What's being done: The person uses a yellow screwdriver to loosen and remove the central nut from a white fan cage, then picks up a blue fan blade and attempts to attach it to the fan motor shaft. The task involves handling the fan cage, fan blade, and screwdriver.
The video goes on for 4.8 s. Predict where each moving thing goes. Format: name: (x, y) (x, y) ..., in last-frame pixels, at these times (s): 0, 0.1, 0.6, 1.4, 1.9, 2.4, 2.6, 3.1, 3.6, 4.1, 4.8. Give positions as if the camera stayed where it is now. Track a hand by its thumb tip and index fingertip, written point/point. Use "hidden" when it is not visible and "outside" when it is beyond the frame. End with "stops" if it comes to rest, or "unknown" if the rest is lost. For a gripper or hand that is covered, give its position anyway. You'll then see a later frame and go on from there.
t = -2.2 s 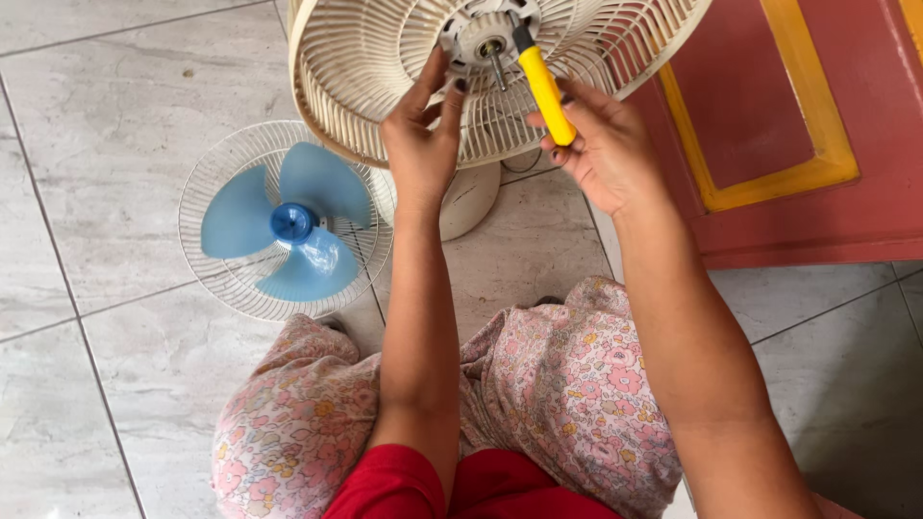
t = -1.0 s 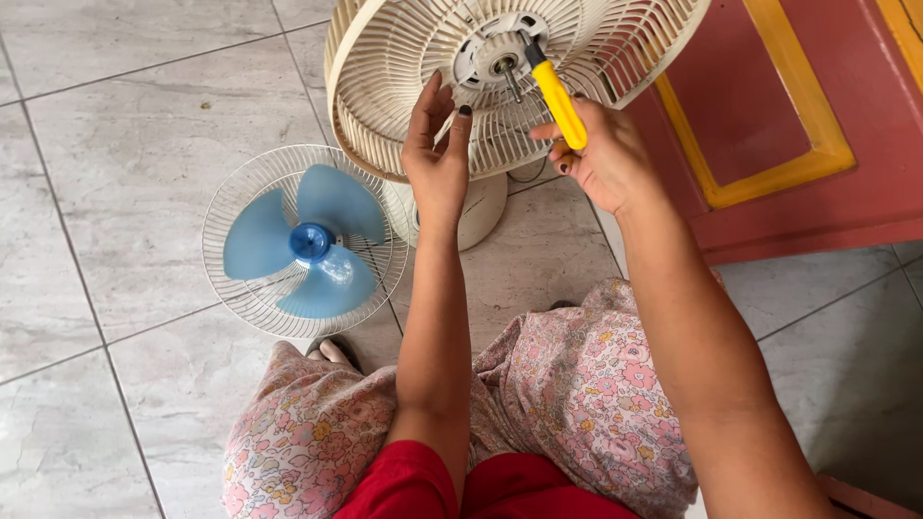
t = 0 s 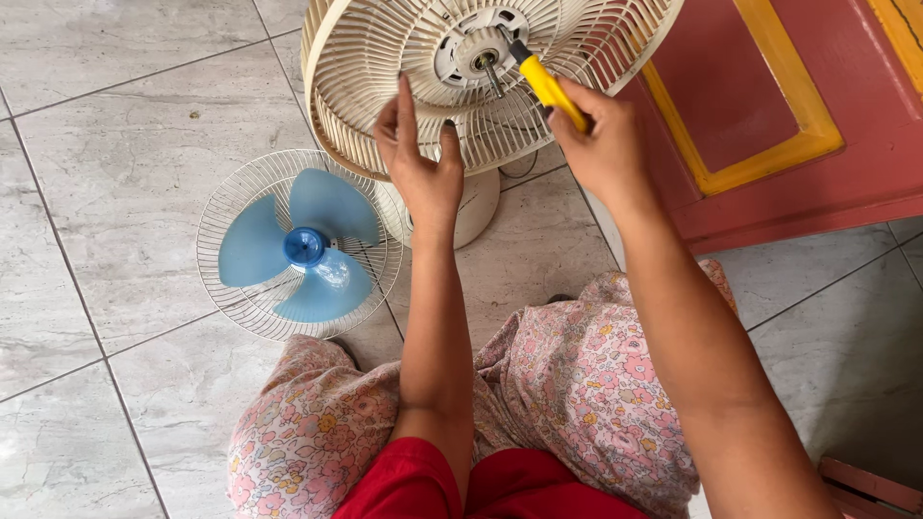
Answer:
yellow-handled screwdriver: (542, 81) (560, 77) (533, 80) (510, 83) (517, 71) (513, 65) (518, 66) (516, 66) (514, 71) (511, 64) (519, 71)
left hand: (446, 126)/(407, 75) (424, 115)/(390, 83) (346, 130)/(397, 80) (332, 138)/(383, 75) (376, 121)/(374, 85) (377, 120)/(377, 85) (378, 121)/(375, 83) (385, 119)/(385, 89) (391, 117)/(394, 89) (398, 115)/(395, 85) (401, 116)/(397, 84)
right hand: (550, 117)/(558, 79) (575, 107)/(583, 68) (555, 112)/(554, 74) (521, 109)/(525, 78) (550, 103)/(532, 76) (544, 93)/(552, 74) (538, 110)/(529, 112) (535, 107)/(527, 86) (540, 98)/(538, 63) (531, 112)/(524, 68) (536, 89)/(546, 62)

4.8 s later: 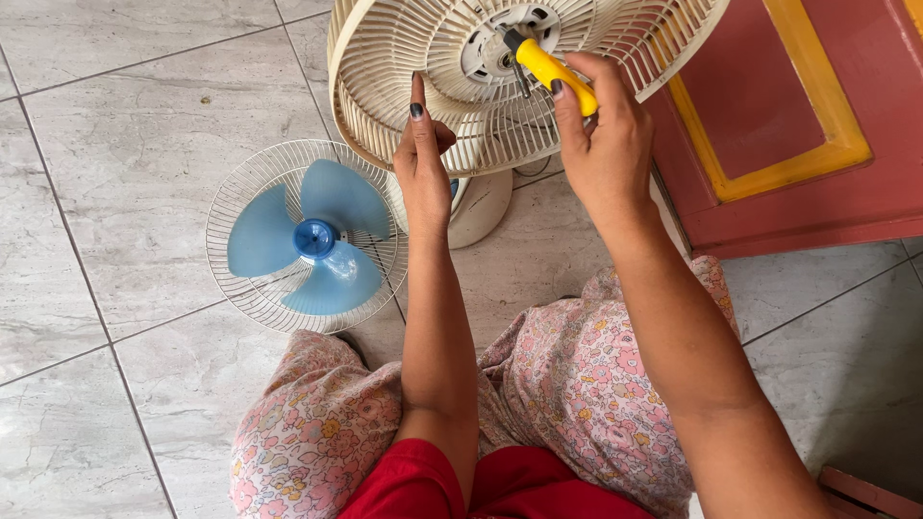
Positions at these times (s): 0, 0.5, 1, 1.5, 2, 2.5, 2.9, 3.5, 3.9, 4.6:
yellow-handled screwdriver: (544, 68) (530, 135) (526, 134) (506, 141) (495, 125) (493, 124) (492, 124) (490, 116) stops
left hand: (420, 111)/(416, 78) (409, 110)/(438, 149) (389, 112)/(400, 74) (387, 114)/(399, 79) (388, 115)/(403, 82) stops
right hand: (560, 87)/(572, 59) (564, 164)/(567, 136) (556, 156)/(546, 156) (529, 171)/(511, 166) (506, 161)/(499, 145) (510, 157)/(496, 153) (510, 150)/(493, 151) (509, 144)/(490, 148) (498, 136)/(479, 140) (505, 136)/(489, 140)

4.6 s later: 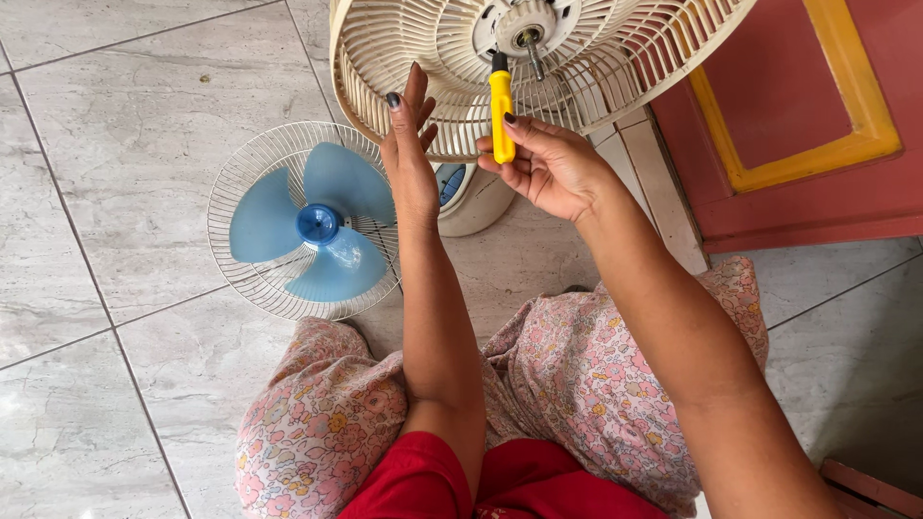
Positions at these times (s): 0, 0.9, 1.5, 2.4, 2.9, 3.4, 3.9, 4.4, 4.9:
yellow-handled screwdriver: (500, 102) (508, 102) (502, 100) (506, 167) (542, 142) (528, 119) (516, 99) (522, 112) (522, 111)
white table fan with rear cage: (526, 29) (533, 28) (526, 29) (515, 30) (500, 34) (498, 30) (502, 30) stops
left hand: (394, 105)/(411, 68) (392, 106)/(409, 67) (396, 103)/(418, 67) (409, 111)/(423, 64) (417, 106)/(418, 58) (423, 106)/(415, 58) (432, 110)/(442, 64) stops
right hand: (514, 125)/(497, 129) (517, 121)/(493, 122) (512, 110)/(495, 115) (520, 205)/(522, 198) (549, 180)/(549, 173) (545, 147)/(533, 158) (528, 121)/(513, 128) (535, 128)/(506, 136) (540, 117)/(502, 130)

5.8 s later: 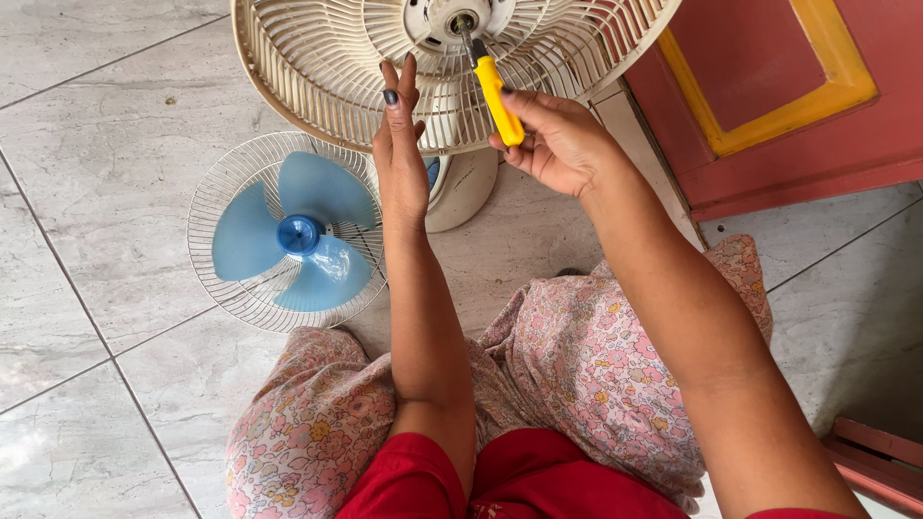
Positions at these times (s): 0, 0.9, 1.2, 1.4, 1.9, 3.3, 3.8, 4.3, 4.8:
yellow-handled screwdriver: (493, 89) (488, 90) (490, 91) (492, 93) (492, 91) (492, 108) (501, 100) stops
white table fan with rear cage: (460, 16) (461, 16) (462, 18) (464, 19) (465, 16) (470, 29) (479, 21) stops
left hand: (391, 103)/(409, 61) (391, 102)/(410, 59) (397, 102)/(407, 61) (402, 102)/(419, 62) (408, 99)/(427, 60) (473, 118)/(452, 72) (481, 110)/(461, 66) (480, 114)/(461, 70) (482, 112)/(465, 73)
right hand: (511, 94)/(500, 104) (509, 105)/(485, 118) (506, 104)/(485, 113) (502, 100)/(485, 111) (509, 97)/(498, 112) (503, 120)/(495, 124) (507, 112)/(505, 111) (512, 103)/(501, 116) (501, 110)/(499, 121)

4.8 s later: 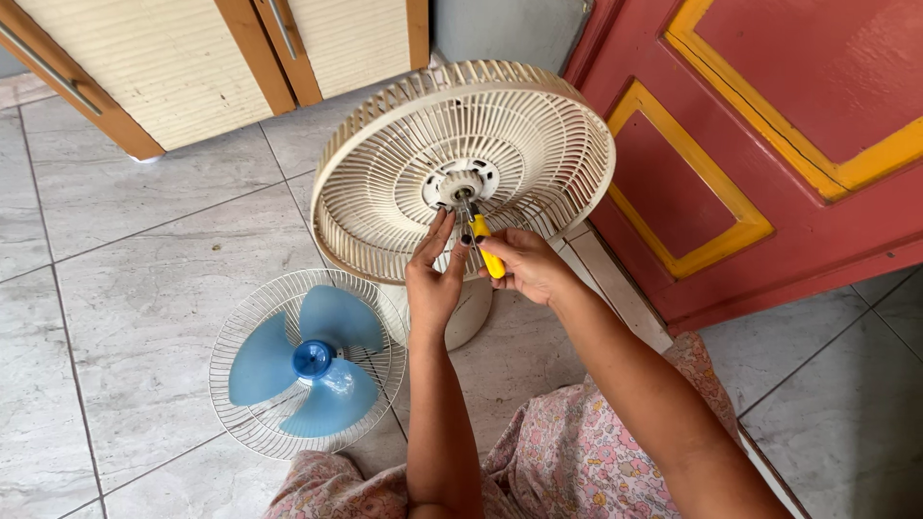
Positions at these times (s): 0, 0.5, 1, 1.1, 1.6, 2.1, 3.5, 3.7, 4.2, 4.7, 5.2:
yellow-handled screwdriver: (483, 236) (479, 239) (476, 239) (479, 238) (485, 236) (482, 237) (501, 237) (505, 229) (497, 215) stops
white table fan with rear cage: (461, 186) (459, 190) (456, 188) (456, 186) (457, 187) (456, 186) (447, 190) (454, 191) (459, 192) (458, 191) (469, 206)
left hand: (466, 242)/(453, 215) (463, 243)/(456, 216) (469, 245)/(461, 220) (469, 244)/(460, 220) (451, 243)/(436, 214) (449, 242)/(436, 213) (442, 233)/(431, 210) (442, 232)/(431, 209) (447, 234)/(432, 207) (450, 235)/(433, 207) (461, 250)/(460, 210)
right hand: (483, 240)/(483, 248) (494, 245)/(486, 251) (482, 245)/(474, 256) (486, 245)/(478, 254) (495, 238)/(480, 247) (488, 240)/(476, 242) (509, 255)/(501, 242) (512, 240)/(500, 230) (504, 238)/(503, 209) (520, 231)/(496, 236) (506, 242)/(496, 239)

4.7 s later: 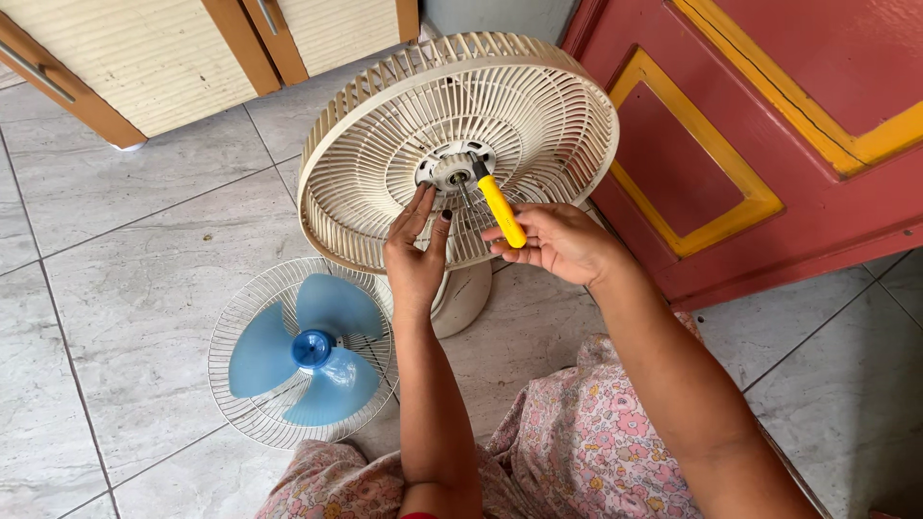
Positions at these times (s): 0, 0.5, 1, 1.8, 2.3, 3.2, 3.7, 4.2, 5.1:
yellow-handled screwdriver: (495, 200) (498, 201) (492, 217) (500, 221) (498, 227) (495, 208) (485, 205) (487, 206) (506, 219)
white table fan with rear cage: (456, 170) (468, 186) (468, 186) (473, 165) (470, 193) (460, 191) (451, 182) (456, 185) (457, 175)
left hand: (449, 216)/(431, 188) (461, 231)/(459, 190) (395, 266)/(381, 224) (346, 209)/(334, 160) (349, 210)/(329, 167) (380, 244)/(316, 195) (407, 226)/(319, 192) (392, 221)/(310, 183) (386, 236)/(302, 199)
right hand: (521, 210)/(496, 216) (507, 222)/(497, 219) (509, 239)/(493, 238) (521, 234)/(495, 240) (519, 242)/(497, 246) (518, 226)/(502, 228) (506, 214)/(485, 221) (500, 218)/(482, 224) (524, 223)/(501, 231)

